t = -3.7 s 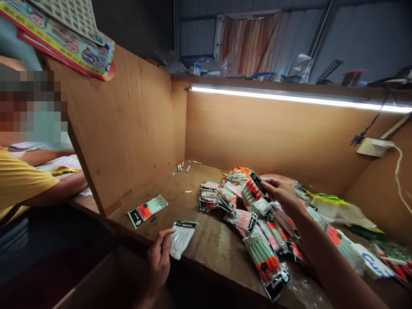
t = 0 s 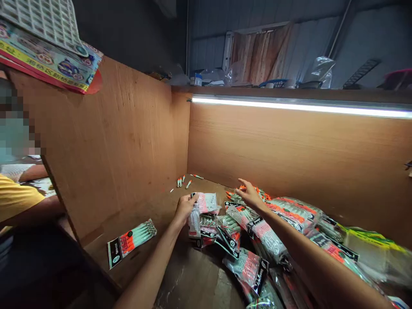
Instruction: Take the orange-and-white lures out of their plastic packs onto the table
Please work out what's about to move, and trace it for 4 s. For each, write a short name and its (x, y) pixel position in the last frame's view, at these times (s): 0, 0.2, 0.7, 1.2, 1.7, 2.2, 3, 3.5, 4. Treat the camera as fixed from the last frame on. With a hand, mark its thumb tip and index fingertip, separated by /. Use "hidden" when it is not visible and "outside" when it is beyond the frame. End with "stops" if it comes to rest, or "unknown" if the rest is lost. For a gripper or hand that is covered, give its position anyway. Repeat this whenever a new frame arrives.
clear lure pack with black header: hidden (204, 214) (203, 216) (198, 206) (196, 220) (191, 211) (184, 198) (189, 207) hidden
clear lure pack with black header: hidden (210, 201) (215, 203) (225, 172) (230, 165) (217, 171) (181, 192) hidden hidden
clear lure pack with black header: hidden hidden hidden hidden hidden hidden (207, 214) (207, 214) (219, 197)
right hand: (235, 190)/(233, 181) (224, 192)/(217, 177) (216, 190)/(217, 189) (231, 164)/(231, 165) (235, 162)/(235, 162) (224, 171)/(223, 169) (211, 211)/(206, 208) unknown

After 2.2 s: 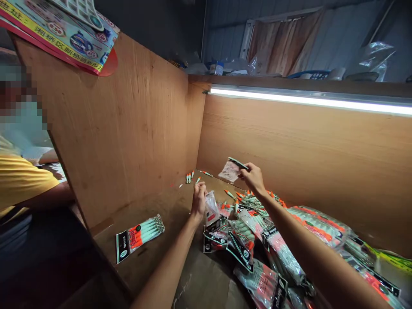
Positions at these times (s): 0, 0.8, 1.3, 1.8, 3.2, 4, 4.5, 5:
clear lure pack with black header: (202, 211) (194, 197) (199, 206) hidden (206, 211) (208, 214) (207, 195) (201, 203)
clear lure pack with black header: (231, 170) (192, 190) hidden hidden hidden hidden hidden hidden
clear lure pack with black header: hidden (217, 215) (217, 215) (234, 201) (221, 187) (219, 188) (229, 172) (205, 199)
right hand: (239, 171)/(237, 169) (223, 213)/(218, 209) unknown

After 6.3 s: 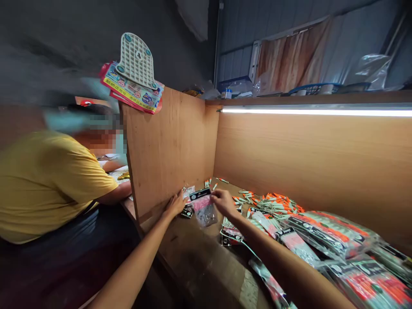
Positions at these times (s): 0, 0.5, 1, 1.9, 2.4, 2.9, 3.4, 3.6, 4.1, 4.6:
clear lure pack with black header: (188, 195) (200, 203) stops
clear lure pack with black header: (203, 208) (225, 195) (222, 195) (224, 198) (221, 199) (228, 196) (233, 194) (242, 175) (246, 169) (208, 200)
right hand: (211, 198)/(209, 199) (232, 186)/(232, 187) (235, 198)/(235, 199) (239, 202)/(238, 205) (229, 212)/(227, 198) (240, 193)/(239, 182) (233, 184)/(234, 186) (244, 170)/(244, 172) (250, 163)/(250, 168) (233, 187)/(229, 180)

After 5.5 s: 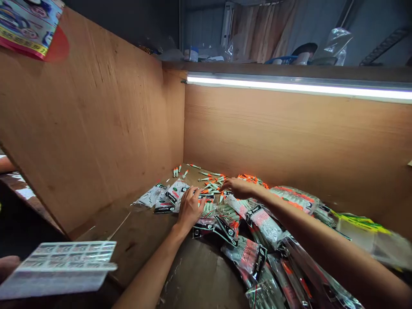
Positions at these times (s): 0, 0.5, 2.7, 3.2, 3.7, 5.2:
clear lure pack with black header: (237, 204) (242, 202) (211, 163) (223, 159) (220, 161) (159, 204)
left hand: (203, 198)/(204, 190) (204, 197)/(205, 190) (194, 190)/(187, 182) (183, 200)/(179, 189) (189, 198)/(184, 187) (194, 194)/(196, 189)
right hand: (235, 191)/(221, 194) (244, 193)/(236, 192) (213, 157)/(211, 158) (232, 151)/(232, 157) (229, 147)/(229, 154) (233, 201)/(219, 206)

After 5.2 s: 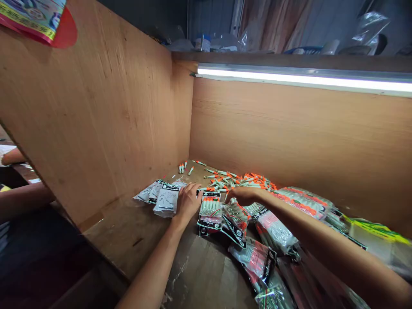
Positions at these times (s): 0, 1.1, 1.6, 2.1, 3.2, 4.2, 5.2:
clear lure pack with black header: (236, 212) (212, 188) (205, 181) (203, 191) (206, 188) (171, 197) (171, 197)
clear lure pack with black header: (210, 209) (210, 209) (210, 209) (210, 209) (210, 209) (210, 209) (191, 185)
left hand: (201, 191)/(203, 186) (215, 194)/(216, 194) (210, 189)/(211, 185) (208, 187)/(207, 190) unknown
right hand: (242, 200)/(226, 205) (218, 177)/(215, 176) (221, 191)/(224, 193) (222, 191)/(221, 193) (210, 182)/(208, 181) (213, 181)/(216, 181) (210, 189)/(210, 192)

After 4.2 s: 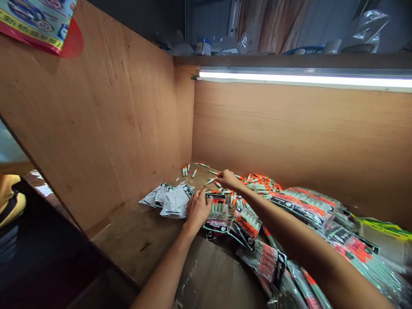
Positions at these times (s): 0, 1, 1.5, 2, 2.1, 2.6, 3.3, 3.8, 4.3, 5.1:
clear lure pack with black header: (218, 210) (198, 188) (206, 197) (209, 193) (210, 191) (231, 154) (192, 192) stops
clear lure pack with black header: hidden hidden hidden hidden hidden hidden (244, 221) (226, 203) (210, 191) (210, 196)
left hand: (211, 198)/(209, 189) (201, 182)/(199, 184) (206, 188)/(205, 188) unknown
right hand: (217, 183)/(221, 182) (215, 191)/(216, 194) (214, 209)/(212, 195) (224, 183)/(221, 172) (214, 178)/(213, 175) (236, 149)/(236, 153) (242, 206)/(236, 207) (230, 187)/(229, 191) (224, 199)/(226, 201) (219, 210)/(216, 214)

